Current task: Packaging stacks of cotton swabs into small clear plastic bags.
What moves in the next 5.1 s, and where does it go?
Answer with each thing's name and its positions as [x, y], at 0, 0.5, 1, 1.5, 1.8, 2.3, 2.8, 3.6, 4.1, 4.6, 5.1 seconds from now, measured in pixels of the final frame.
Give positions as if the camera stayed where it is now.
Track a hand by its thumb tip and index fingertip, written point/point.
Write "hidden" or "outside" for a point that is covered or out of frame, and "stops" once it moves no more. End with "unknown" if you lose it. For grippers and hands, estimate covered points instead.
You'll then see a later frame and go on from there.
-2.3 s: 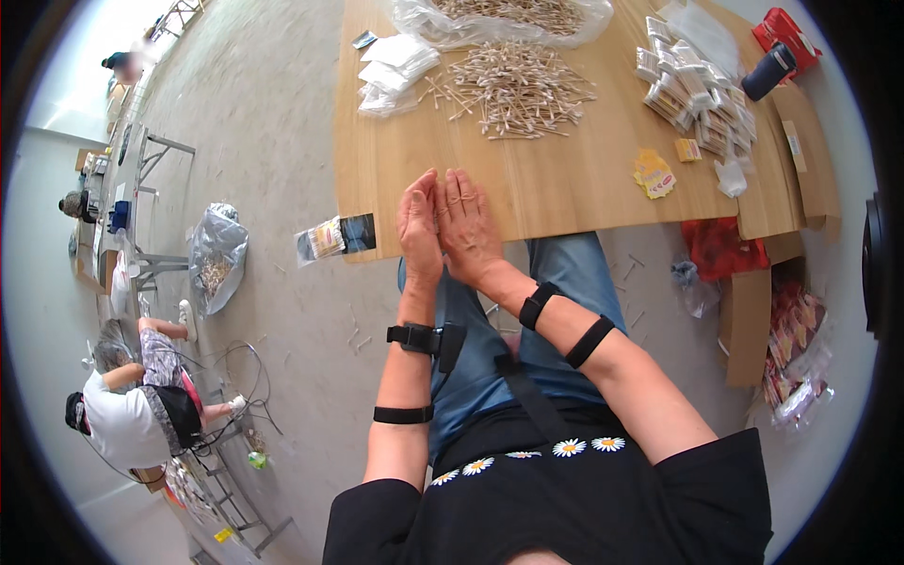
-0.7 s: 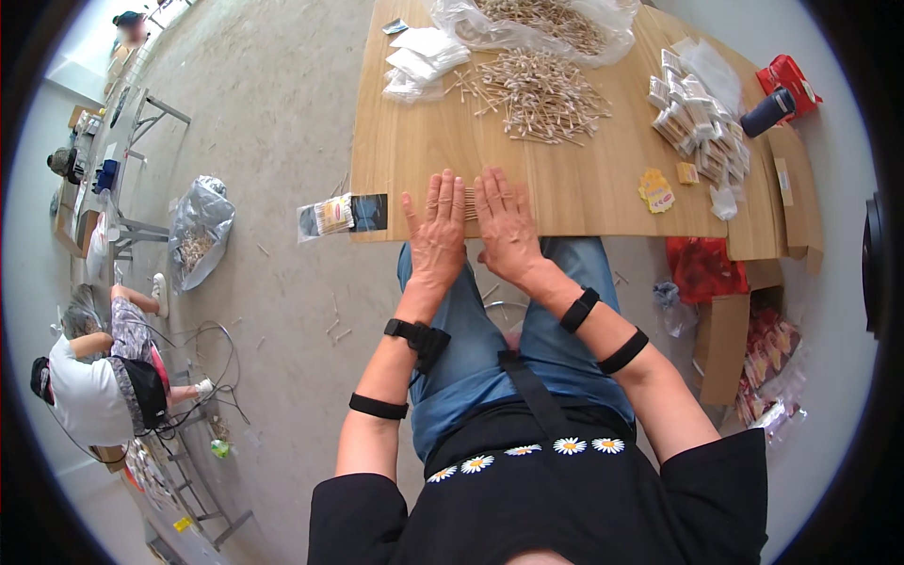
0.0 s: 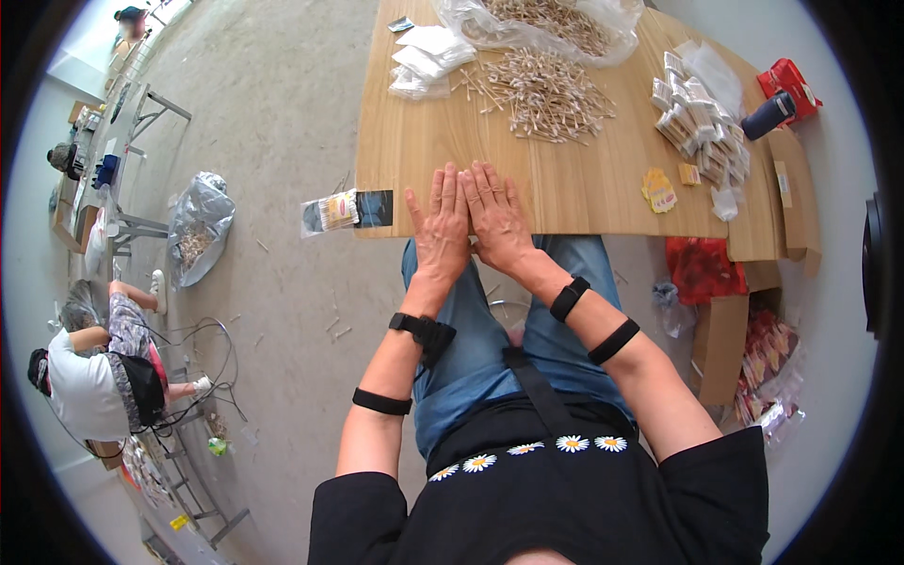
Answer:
row of wooden cotton swabs: [459, 202] [450, 202] [453, 201] [452, 201] [452, 201] [460, 202] [468, 204] [377, 205] [378, 205] [379, 204] [370, 208]
left hand: [460, 226]/[460, 175] [449, 239]/[434, 178] [444, 234]/[436, 178] [447, 241]/[438, 186] [443, 231]/[438, 182] [386, 245]/[359, 241] [327, 200]/[341, 202] [332, 201]/[349, 201] [326, 200]/[337, 203] stops

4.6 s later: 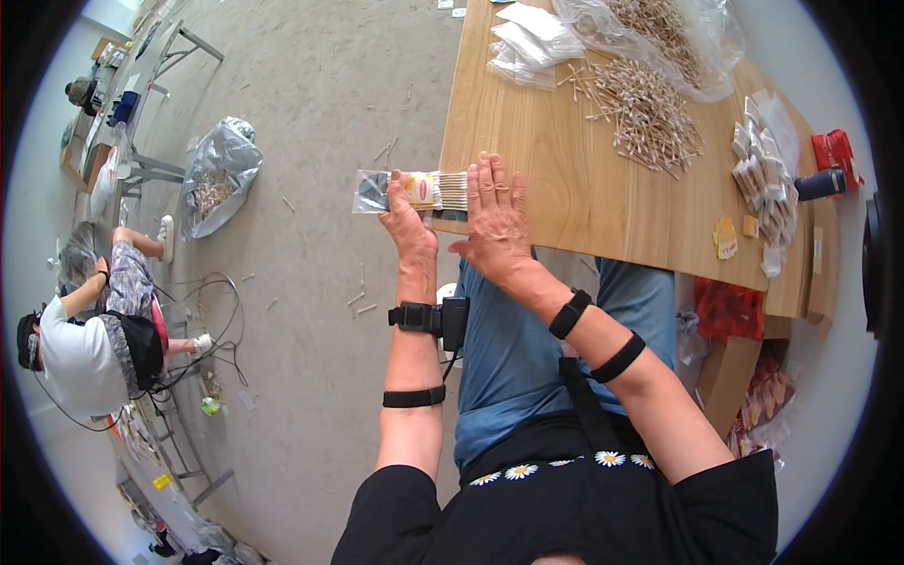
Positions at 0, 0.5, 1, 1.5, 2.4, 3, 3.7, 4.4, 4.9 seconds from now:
row of wooden cotton swabs: [452, 191] [441, 193] [439, 192] [441, 193] [432, 192] hidden hidden hidden hidden
left hand: [393, 173]/[396, 178] [394, 177]/[398, 178] [363, 183]/[381, 181] [376, 176]/[382, 181] [376, 176]/[383, 183] [370, 182]/[383, 184] [390, 184]/[403, 185] [382, 180]/[397, 183] [401, 176]/[405, 179]
right hand: [454, 248]/[475, 169] [436, 238]/[457, 169] [449, 245]/[461, 166] [441, 243]/[456, 166] [426, 242]/[450, 167] [436, 244]/[449, 172] [464, 255]/[454, 196] [448, 256]/[451, 183] [435, 225]/[439, 175]

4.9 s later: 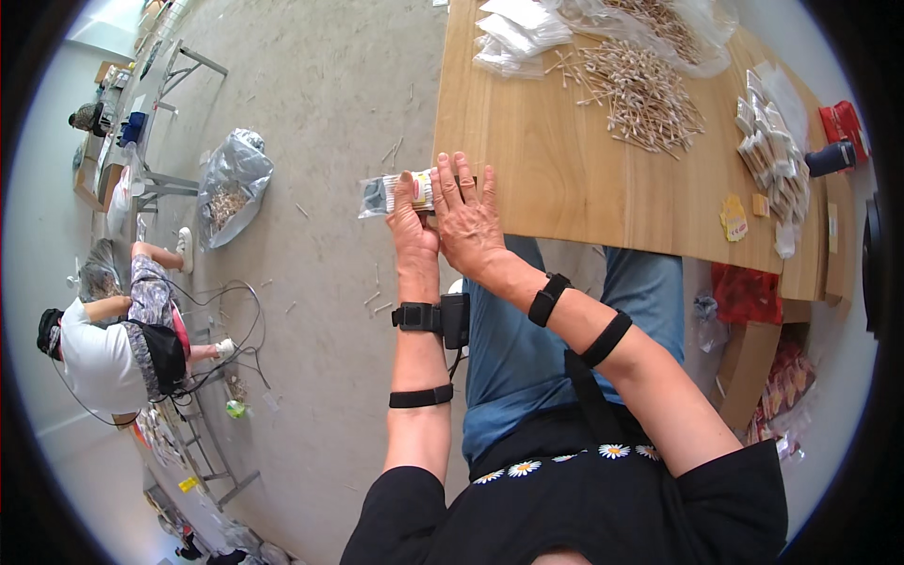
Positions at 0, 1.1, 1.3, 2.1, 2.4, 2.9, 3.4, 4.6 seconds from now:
left hand: [401, 175]/[406, 178] [400, 182]/[420, 177] [399, 182]/[417, 180] [398, 181]/[418, 180] [398, 181]/[418, 179] [383, 180]/[410, 175] [381, 235]/[394, 245] [561, 243]/[553, 196]
right hand: [436, 220]/[437, 171] [449, 228]/[431, 174] [440, 228]/[417, 182] [444, 228]/[425, 187] [442, 229]/[425, 186] [576, 150]/[599, 113] [548, 194]/[562, 152] [588, 220]/[583, 192]

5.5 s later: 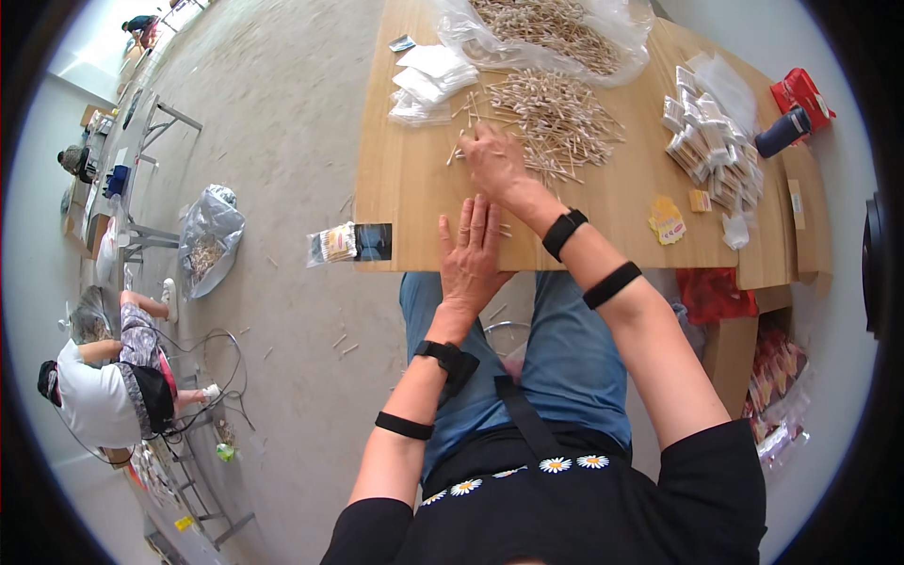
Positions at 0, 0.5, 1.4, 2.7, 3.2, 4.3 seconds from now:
left hand: [512, 270]/[489, 206] [508, 263]/[488, 206] [505, 260]/[489, 205] [416, 168]/[413, 169] [478, 180]/[478, 177] [461, 202]/[463, 198]
right hand: [470, 163]/[472, 152] [493, 167]/[488, 164] [511, 178]/[508, 170] [522, 210]/[532, 201] [547, 216]/[546, 213] [512, 210]/[509, 202]

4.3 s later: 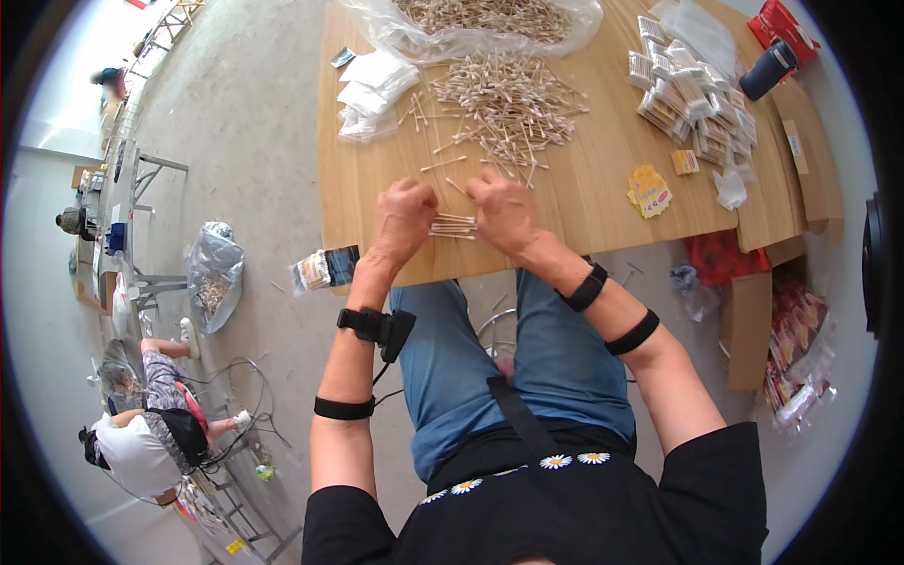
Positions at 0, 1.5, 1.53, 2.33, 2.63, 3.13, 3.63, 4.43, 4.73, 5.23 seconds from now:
left hand: [431, 205]/[431, 202] [485, 188]/[486, 187] [480, 188]/[480, 188] [435, 154]/[431, 149] [396, 172]/[394, 172] [417, 181]/[414, 179] [432, 200]/[430, 198] [432, 196]/[428, 195] [433, 197]/[430, 195] [438, 201]/[435, 198]
right hand: [483, 205]/[479, 198] [524, 193]/[529, 192] [524, 193]/[530, 193] [552, 193]/[557, 193] [540, 191]/[543, 190] [468, 183]/[462, 179] [494, 160]/[492, 154] [480, 197]/[475, 193] [450, 196]/[458, 188] [480, 170]/[484, 159]

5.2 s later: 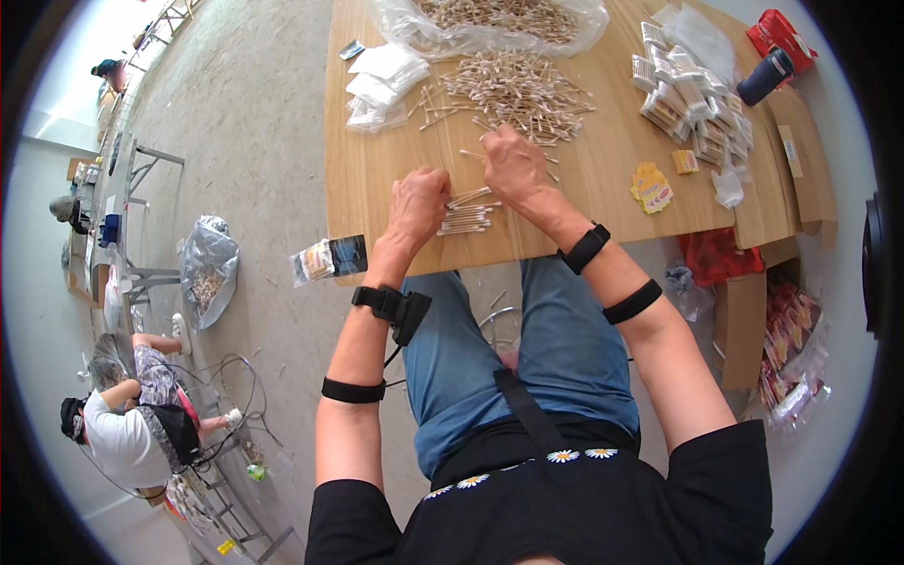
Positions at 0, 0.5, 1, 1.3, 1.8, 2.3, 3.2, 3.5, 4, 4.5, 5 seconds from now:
row of wooden cotton swabs: [466, 215] [457, 216] [447, 222] [445, 226] [438, 233] hidden hidden [421, 242] stops
left hand: [444, 194]/[442, 191] [465, 255]/[428, 193] [468, 266]/[435, 194] [452, 265]/[427, 200] [451, 261]/[427, 198] [451, 259]/[427, 194] [437, 257]/[416, 209] [424, 283]/[400, 239] [431, 285]/[414, 257] [429, 283]/[410, 259] [433, 278]/[417, 251]
right hand: [487, 164]/[490, 154] [477, 268]/[480, 176] [465, 264]/[450, 195] [473, 265]/[459, 198] unknown

